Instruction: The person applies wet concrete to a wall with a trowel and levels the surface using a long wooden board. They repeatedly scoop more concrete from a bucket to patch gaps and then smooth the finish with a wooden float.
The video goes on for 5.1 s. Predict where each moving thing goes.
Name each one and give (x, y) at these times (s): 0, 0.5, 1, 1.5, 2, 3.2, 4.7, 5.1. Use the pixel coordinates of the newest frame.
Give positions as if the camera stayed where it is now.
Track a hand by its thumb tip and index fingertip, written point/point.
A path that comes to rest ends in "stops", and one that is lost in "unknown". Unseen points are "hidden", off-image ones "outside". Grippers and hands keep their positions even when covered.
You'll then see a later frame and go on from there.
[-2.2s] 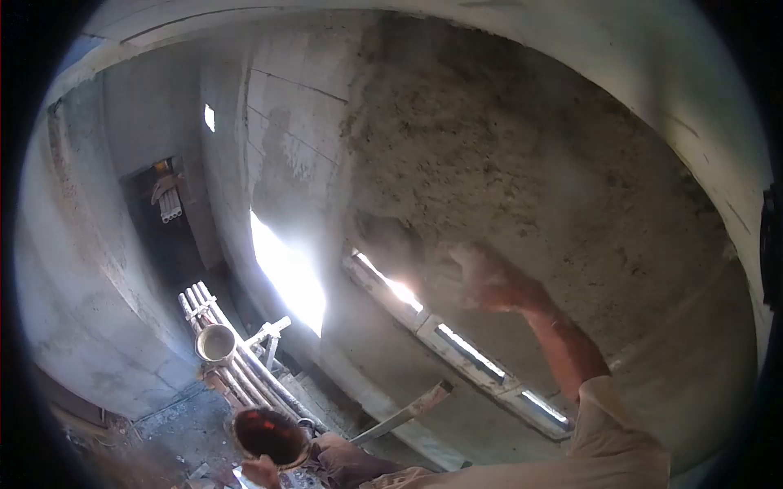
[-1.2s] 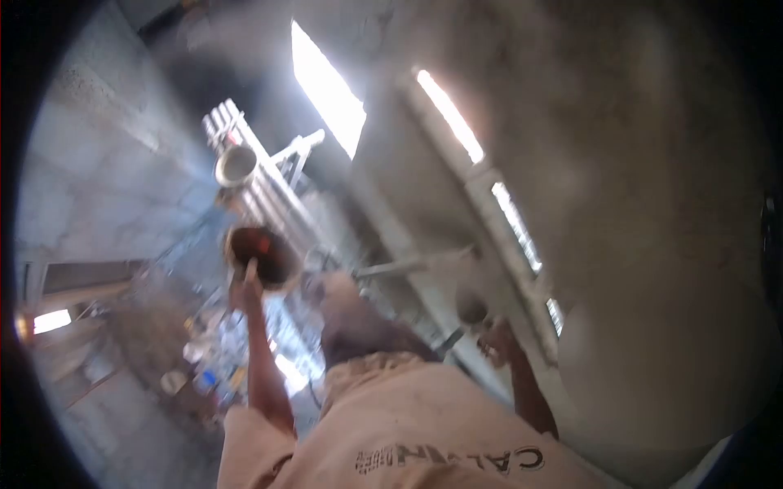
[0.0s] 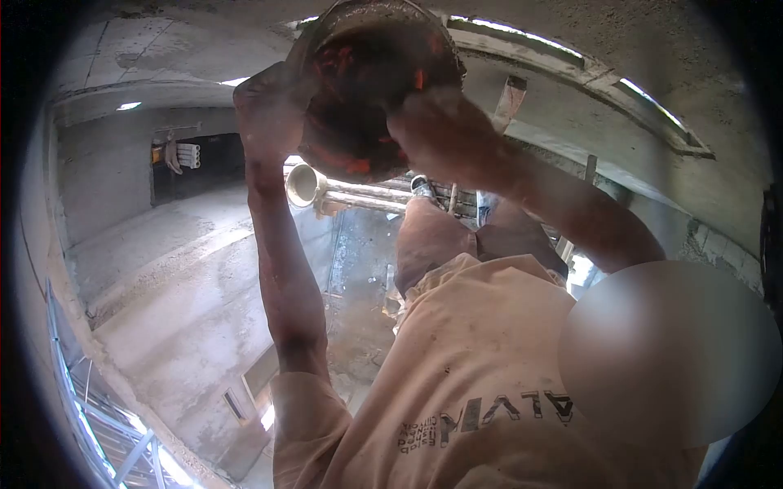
reddish mortar bucket: (373, 92) (361, 82) (370, 75) (363, 70) (365, 71) (365, 150) (385, 138) (401, 117)
metal trowel: (382, 103) (406, 106) (383, 61) (430, 43) (386, 40) (403, 139) (431, 110) (445, 114)
left hand: (310, 84)/(311, 74) (304, 89)/(303, 82) (319, 85)/(314, 90) (318, 81)/(315, 84) (328, 101)/(322, 100) (345, 189)/(344, 179) (351, 161)/(351, 162) (358, 132)/(348, 144)
right hand: (410, 138)/(407, 132) (425, 145)/(425, 134) (396, 106)/(398, 95) (424, 103)/(439, 102) (398, 89)/(403, 85) (445, 152)/(455, 131) (443, 128)/(446, 99) (479, 137)/(472, 127)

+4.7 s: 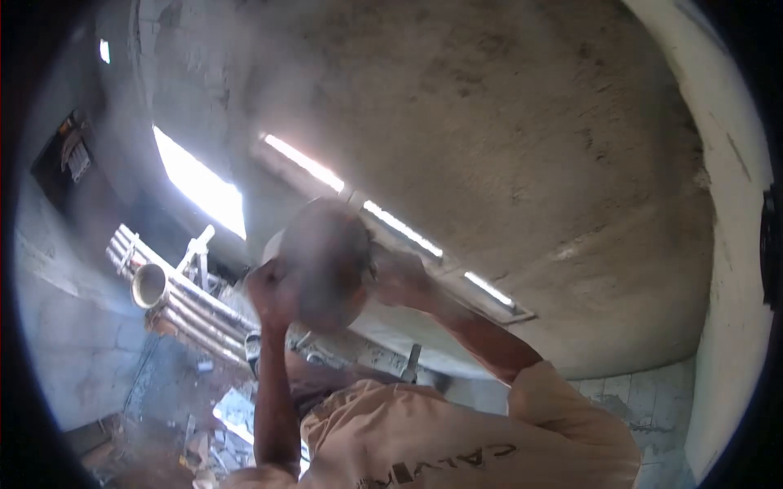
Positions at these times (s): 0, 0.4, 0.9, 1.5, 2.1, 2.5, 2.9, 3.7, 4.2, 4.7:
reddish mortar bucket: (324, 265) (352, 254) (372, 252) (362, 236) (238, 328) (199, 307) (227, 316) (310, 269) (253, 287) (227, 363)
metal trowel: (361, 259) (360, 268) (378, 241) (393, 228) (423, 202) (554, 47) (444, 311) (328, 318) (357, 224) (397, 276)
left hand: (292, 271)/(287, 272) (317, 251)/(307, 255) (349, 247)/(341, 247) (327, 267)/(321, 261) (218, 358)/(216, 351) (179, 350)/(172, 335) (204, 342)/(197, 335) (278, 278)/(267, 288) (227, 306)/(228, 308) (211, 381)/(210, 378)
right hand: (367, 273)/(371, 256) (377, 290)/(375, 281) (387, 259)/(390, 251) (363, 281)/(362, 297) (496, 247)/(489, 224) (554, 107)/(540, 82) (462, 329)/(467, 330) (335, 315)/(337, 319) (384, 261)/(390, 250) (401, 205)/(371, 190)

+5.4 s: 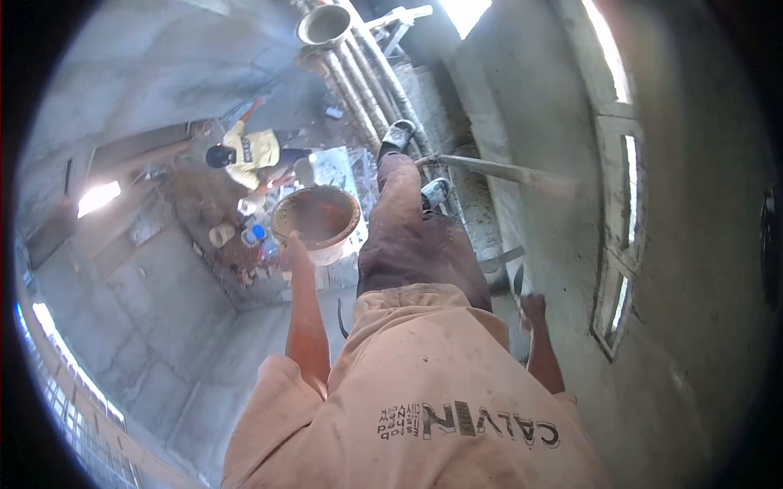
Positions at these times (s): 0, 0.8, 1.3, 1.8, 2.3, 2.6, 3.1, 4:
reddish mortar bucket: (318, 222) (288, 188) (299, 162) (307, 125) (294, 112) (291, 116) (299, 94) (349, 118)
metal trowel: (519, 286) (520, 177) (494, 242) (454, 180) (456, 169) (449, 164) (408, 107) (431, 183)
left hand: (297, 232)/(291, 236) (273, 208)/(273, 216) (282, 176)/(282, 186) (288, 135)/(288, 142) (279, 122)/(276, 130) (273, 124)/(273, 131) (316, 117)/(320, 121) (365, 140)/(366, 144)
right hand: (521, 297)/(523, 300) (524, 195)/(525, 198) (497, 244)/(501, 248) (456, 182)/(460, 188) (458, 175)/(462, 181) (451, 169)/(455, 174) (411, 115)/(417, 118) (444, 173)/(450, 182)

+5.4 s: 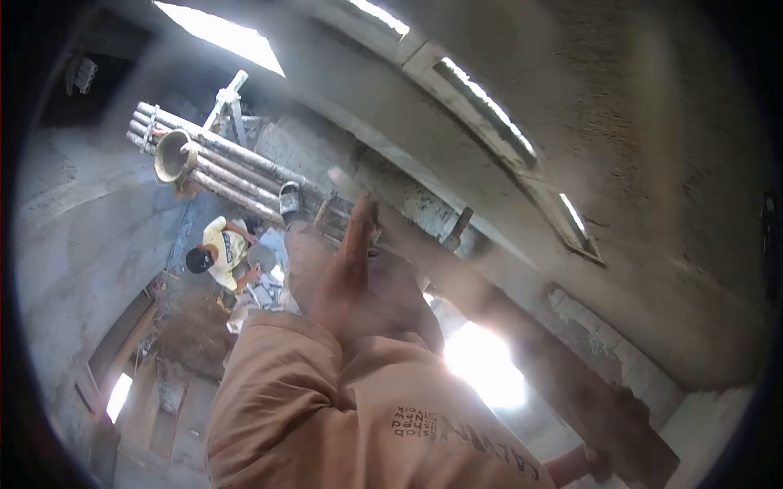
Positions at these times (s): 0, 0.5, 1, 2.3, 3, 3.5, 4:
long wooden board: (489, 306) (463, 262) (470, 175) (481, 103) (513, 71) (504, 49) (580, 18)
left hand: (371, 190)/(377, 201) (356, 191)/(372, 202) (295, 80)/(309, 80) (379, 43)/(366, 14) outside outside unknown
right hand: (577, 326)/(592, 311) (622, 336)/(627, 329) (608, 302)/(610, 290) (587, 246)/(603, 246) (630, 260)/(639, 261) (636, 237)/(631, 230) (686, 301)/(686, 297)

